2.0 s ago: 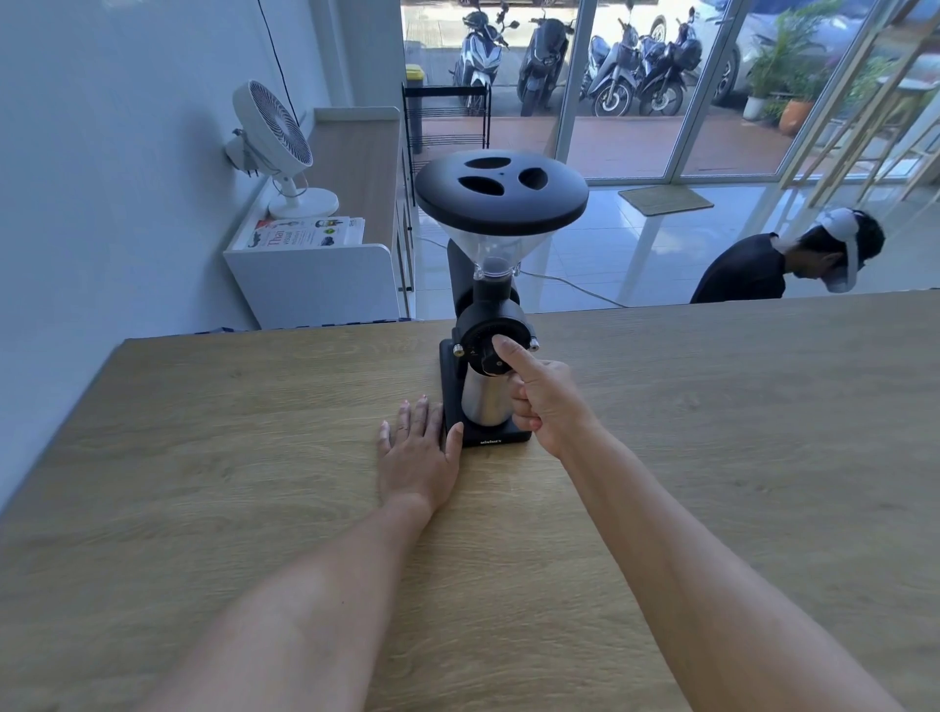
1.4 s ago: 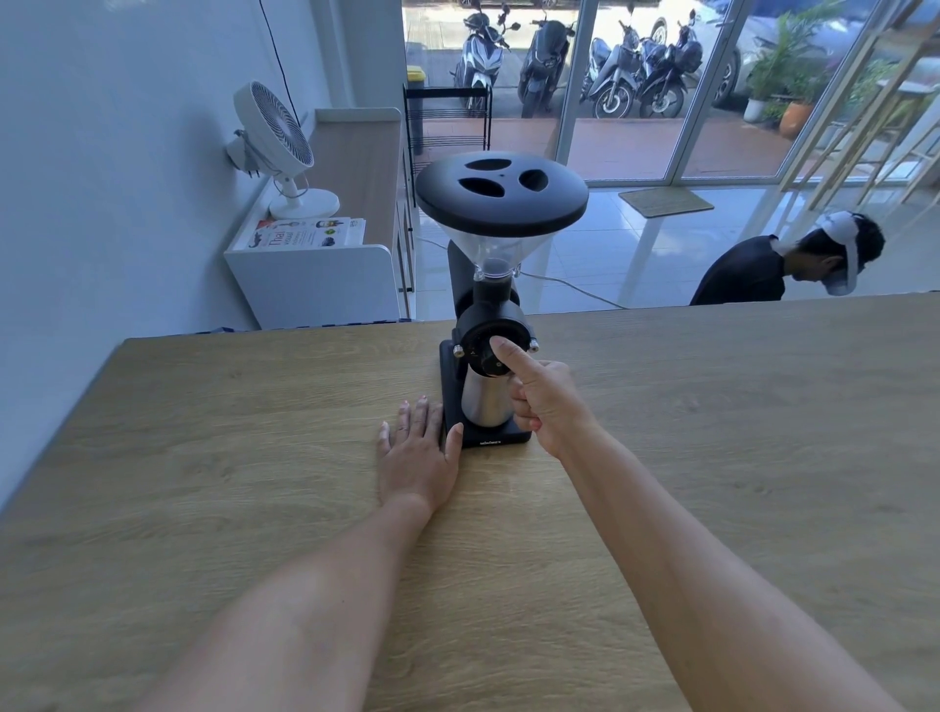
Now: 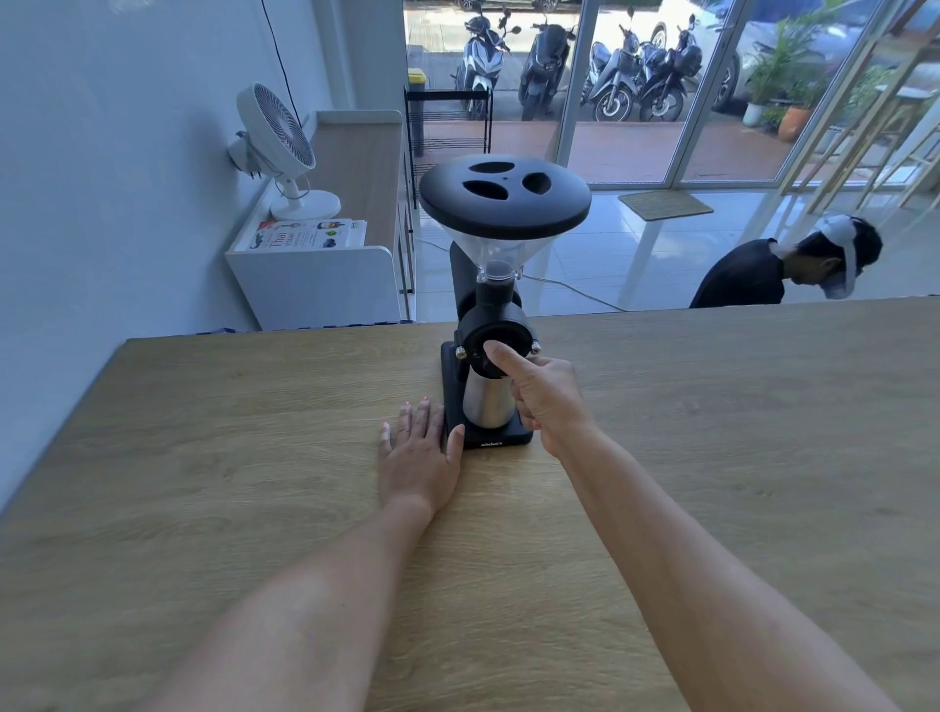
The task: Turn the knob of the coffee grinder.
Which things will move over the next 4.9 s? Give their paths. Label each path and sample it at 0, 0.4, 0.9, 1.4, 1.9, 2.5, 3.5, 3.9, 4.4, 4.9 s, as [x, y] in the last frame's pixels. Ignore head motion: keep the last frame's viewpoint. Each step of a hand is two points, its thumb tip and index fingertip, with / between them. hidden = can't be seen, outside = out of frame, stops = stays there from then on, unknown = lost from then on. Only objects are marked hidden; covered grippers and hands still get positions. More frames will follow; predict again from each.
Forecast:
right hand: [489, 344]/[510, 372] [497, 340]/[508, 374] [507, 348]/[489, 374] [503, 346]/[506, 372] [500, 345]/[508, 373] [500, 343]/[513, 372] [498, 344]/[509, 375] [511, 343]/[479, 378] [507, 341]/[488, 369] [503, 340]/[491, 368]

